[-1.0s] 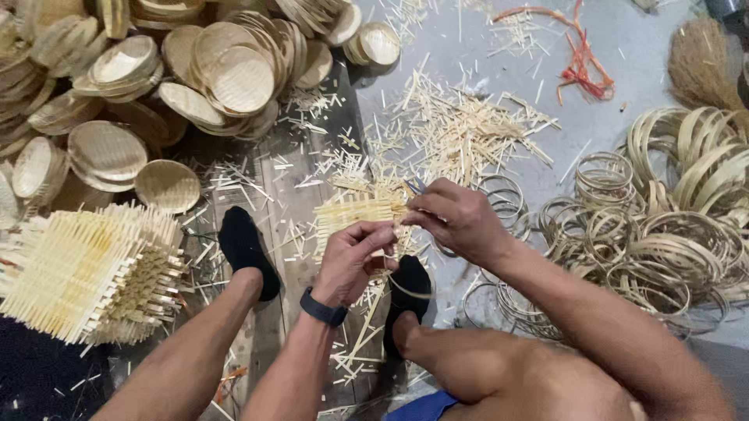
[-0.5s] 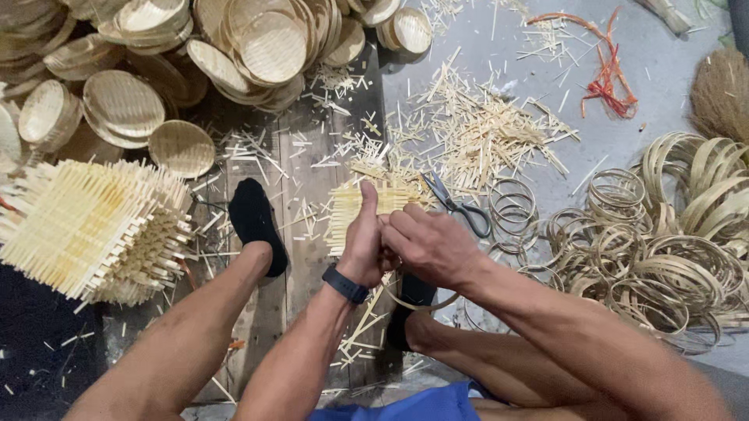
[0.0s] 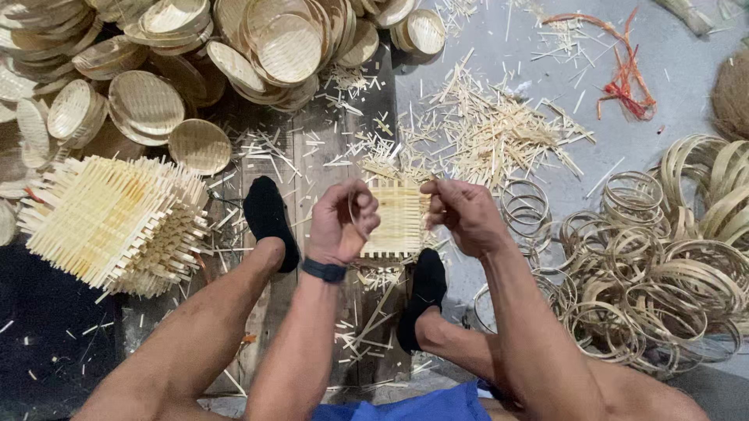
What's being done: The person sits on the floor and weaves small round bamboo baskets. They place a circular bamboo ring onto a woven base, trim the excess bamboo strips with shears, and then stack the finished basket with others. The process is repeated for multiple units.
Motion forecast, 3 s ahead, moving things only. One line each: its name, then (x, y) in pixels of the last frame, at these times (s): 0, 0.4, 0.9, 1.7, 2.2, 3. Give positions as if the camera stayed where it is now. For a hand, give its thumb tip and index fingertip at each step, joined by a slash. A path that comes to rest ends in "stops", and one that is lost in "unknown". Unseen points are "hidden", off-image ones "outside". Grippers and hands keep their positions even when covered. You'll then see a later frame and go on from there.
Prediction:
thin bamboo ring: (393, 213) (395, 232) (387, 225) (385, 226) (379, 225) (368, 211)
left hand: (349, 179)/(363, 191) (375, 194)/(371, 205) (358, 186)/(353, 203) (350, 195)/(355, 209) (346, 189)/(345, 207) (331, 186)/(337, 201)
right hand: (442, 182)/(424, 192) (421, 191)/(433, 218) (424, 190)/(427, 221) (419, 193)/(411, 213) (412, 190)/(410, 215) (415, 205)/(398, 210)

